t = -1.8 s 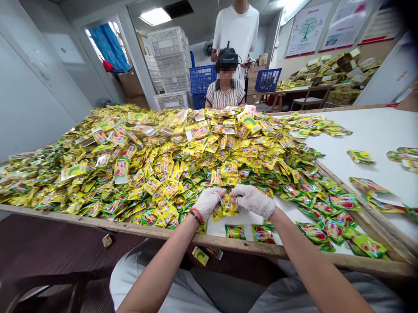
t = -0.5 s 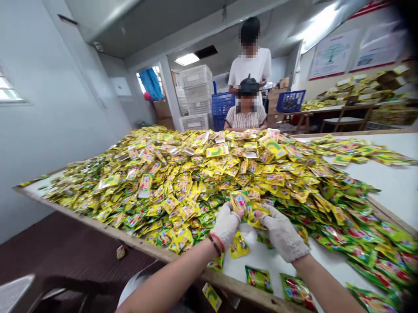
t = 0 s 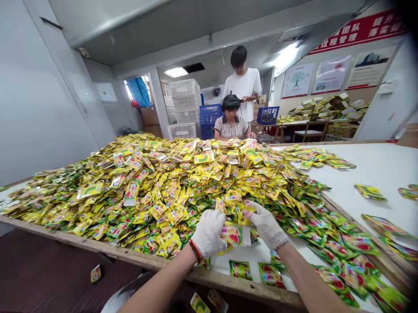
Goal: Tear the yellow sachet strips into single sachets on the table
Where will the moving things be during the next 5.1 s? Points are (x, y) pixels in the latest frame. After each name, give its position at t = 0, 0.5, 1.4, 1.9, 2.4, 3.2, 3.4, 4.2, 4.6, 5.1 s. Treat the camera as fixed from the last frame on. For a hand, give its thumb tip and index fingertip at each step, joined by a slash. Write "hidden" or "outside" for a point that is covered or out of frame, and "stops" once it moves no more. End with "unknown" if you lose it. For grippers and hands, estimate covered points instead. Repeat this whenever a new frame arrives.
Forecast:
yellow printed sleeve pack: (234, 235) (228, 229) (226, 221) (227, 224) (226, 225) (411, 211) (411, 211) (411, 211) hidden hidden
small bunch of yellow sachets: (244, 214) (246, 229) (237, 219) hidden hidden hidden hidden hidden hidden hidden
small bunch of yellow-green sachets: hidden hidden hidden hidden hidden (250, 222) (253, 220) (231, 216) (233, 219) (234, 219)
left hand: (227, 238)/(226, 220) (229, 239)/(225, 220) (223, 231)/(221, 213) (229, 232)/(221, 210) (224, 221)/(218, 215) (227, 216)/(227, 218) (218, 204)/(220, 202) (228, 215)/(223, 214) (232, 218)/(226, 218) (231, 220)/(226, 217)
right hand: (243, 211)/(243, 209) (242, 224)/(242, 223) (236, 223)/(232, 223) (233, 224)/(238, 230) (234, 226)/(233, 229) (252, 225)/(256, 223) (252, 226)/(259, 224) (235, 215)/(236, 216) (235, 221)/(233, 219) (237, 218)/(236, 216)

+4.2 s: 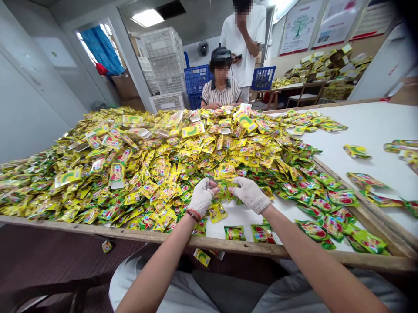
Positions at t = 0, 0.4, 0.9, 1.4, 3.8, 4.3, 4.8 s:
yellow printed sleeve pack: (117, 175) (117, 175) (117, 175) (117, 175) hidden (201, 186) (217, 193)
small bunch of yellow-green sachets: (225, 189) (226, 192) (227, 192) (228, 189) hidden (231, 182) (233, 184)
left hand: (221, 188)/(216, 188) (225, 191)/(219, 192) (225, 193)/(219, 191) (224, 196)/(220, 194) unknown

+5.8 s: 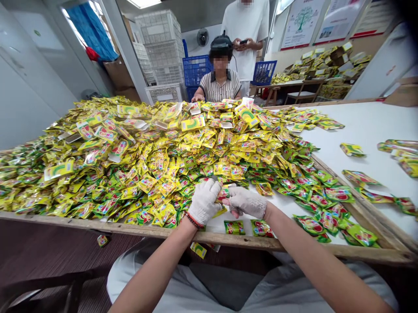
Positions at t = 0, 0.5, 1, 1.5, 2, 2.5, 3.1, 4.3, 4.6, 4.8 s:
yellow printed sleeve pack: (223, 195) (221, 195) (217, 187) (411, 150) stops
yellow printed sleeve pack: hidden hidden hidden hidden hidden hidden hidden (223, 185) (223, 194) (226, 196)
small bunch of yellow sachets: hidden hidden hidden (236, 171) (231, 176) (226, 184) (232, 177) (240, 175) (237, 189) (238, 193)
left hand: (220, 201)/(221, 184) (221, 200)/(221, 185) (221, 188)/(212, 183) (224, 182)/(222, 183) (214, 174)/(210, 178) (223, 180)/(218, 183) (230, 174)/(227, 175) (222, 196)/(217, 183) (227, 204)/(220, 185) (227, 207)/(224, 189)
right hand: (224, 201)/(226, 203) (226, 195)/(227, 198) (227, 185)/(230, 187) (241, 168)/(238, 166) (235, 177)/(235, 180) (228, 184)/(225, 181) (232, 180)/(228, 175) (239, 173)/(236, 170) (235, 184)/(232, 185) (233, 186)/(231, 188)

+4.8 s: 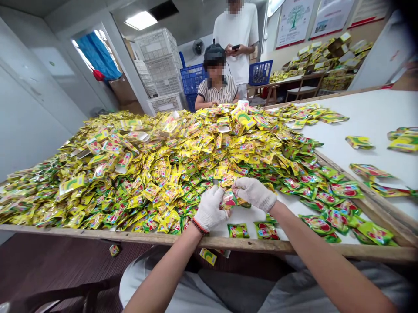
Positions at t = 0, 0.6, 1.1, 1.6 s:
yellow printed sleeve pack: (228, 200) (226, 194) (223, 189) (273, 133)
left hand: (230, 211)/(225, 192) (225, 206)/(222, 185) (224, 193)/(218, 184) (215, 176)/(216, 178)
right hand: (234, 190)/(232, 191) (231, 193)/(229, 194) (230, 190)/(228, 191) (270, 158)/(257, 162)

